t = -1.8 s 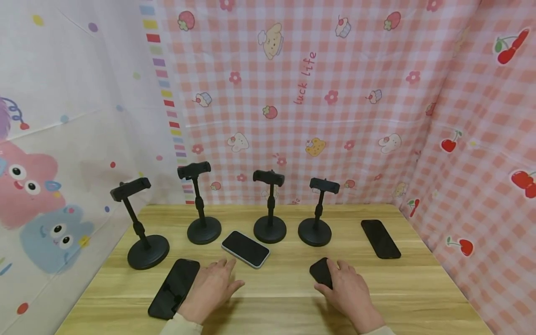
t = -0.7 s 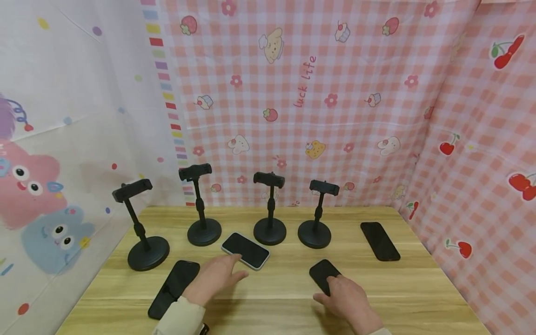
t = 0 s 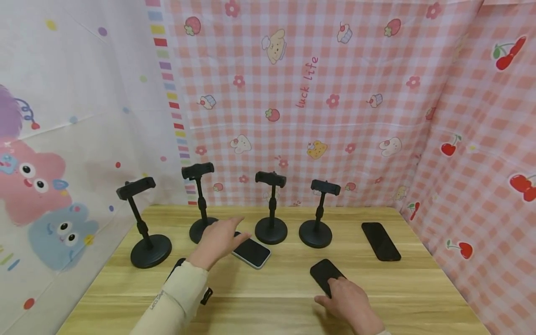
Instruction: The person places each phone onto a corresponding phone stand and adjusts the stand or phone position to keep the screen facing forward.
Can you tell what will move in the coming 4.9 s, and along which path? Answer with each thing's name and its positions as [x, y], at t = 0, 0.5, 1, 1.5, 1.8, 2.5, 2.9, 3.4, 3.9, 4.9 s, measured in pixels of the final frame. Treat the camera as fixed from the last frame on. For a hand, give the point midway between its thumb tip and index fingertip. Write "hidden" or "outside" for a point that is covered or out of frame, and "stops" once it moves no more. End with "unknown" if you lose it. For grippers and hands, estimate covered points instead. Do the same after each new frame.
left hand: [248, 223] [252, 189] [259, 177] [268, 178] [271, 179] [271, 181] [269, 183] [270, 186] stops
right hand: [319, 286] [318, 287] [319, 289] [320, 291] [319, 290] [318, 290] [318, 289] [321, 287] [324, 279] [332, 289]

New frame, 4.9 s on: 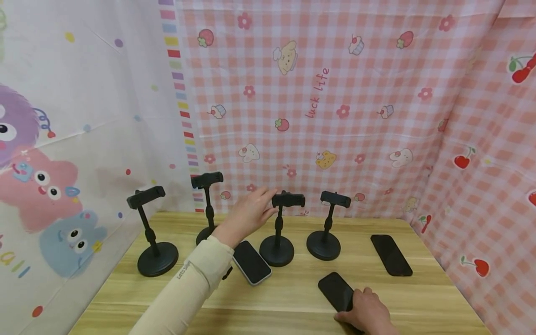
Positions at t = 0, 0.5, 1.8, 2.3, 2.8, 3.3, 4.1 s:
black smartphone: [338, 293] [339, 294] [339, 295] [335, 291] [328, 285] [324, 279] [323, 265]
right hand: [341, 303] [344, 306] [344, 308] [340, 303] [334, 297] [331, 289] [324, 274]

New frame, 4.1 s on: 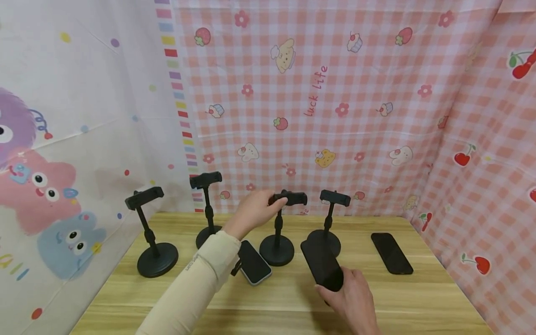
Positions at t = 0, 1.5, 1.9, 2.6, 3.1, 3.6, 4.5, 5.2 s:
black smartphone: [322, 264] [315, 242] [312, 238] [304, 229] [299, 220] [293, 209] [291, 202] [294, 198]
right hand: [324, 273] [315, 250] [311, 247] [304, 238] [297, 229] [290, 219] [288, 212] [290, 209]

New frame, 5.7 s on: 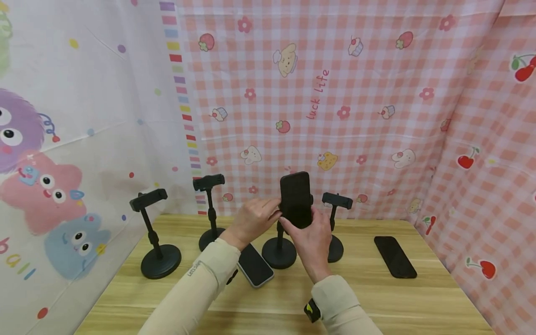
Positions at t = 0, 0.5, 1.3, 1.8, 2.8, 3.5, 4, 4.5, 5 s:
black smartphone: [296, 200] [297, 199] [297, 201] [286, 199] [283, 192] stops
left hand: [280, 205] [279, 205] [286, 203] [276, 196] [273, 189] stops
right hand: [293, 211] [294, 209] [300, 200] [292, 194] [288, 188] stops

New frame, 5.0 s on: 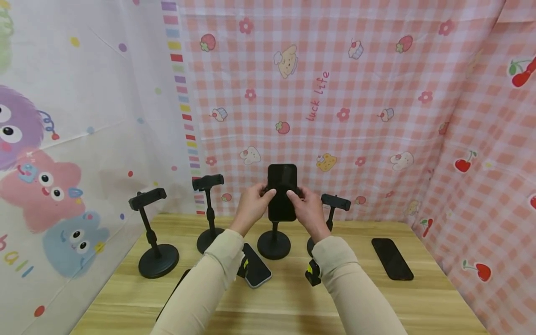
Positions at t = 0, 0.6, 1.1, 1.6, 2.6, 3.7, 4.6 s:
left hand: [273, 189] [272, 190] [272, 193] [274, 192] [273, 201] [271, 220] [258, 239]
right hand: [287, 189] [287, 189] [287, 190] [287, 191] [289, 199] [302, 219] [332, 211]

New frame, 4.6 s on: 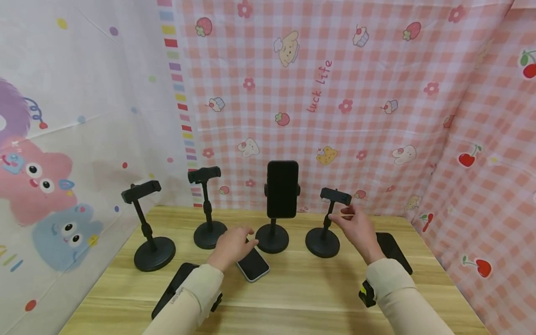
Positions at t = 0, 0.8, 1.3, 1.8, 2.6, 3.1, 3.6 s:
left hand: [256, 234] [250, 247] [250, 245] [251, 245] stops
right hand: [332, 206] [328, 194] [326, 196] [326, 196] [330, 202] stops

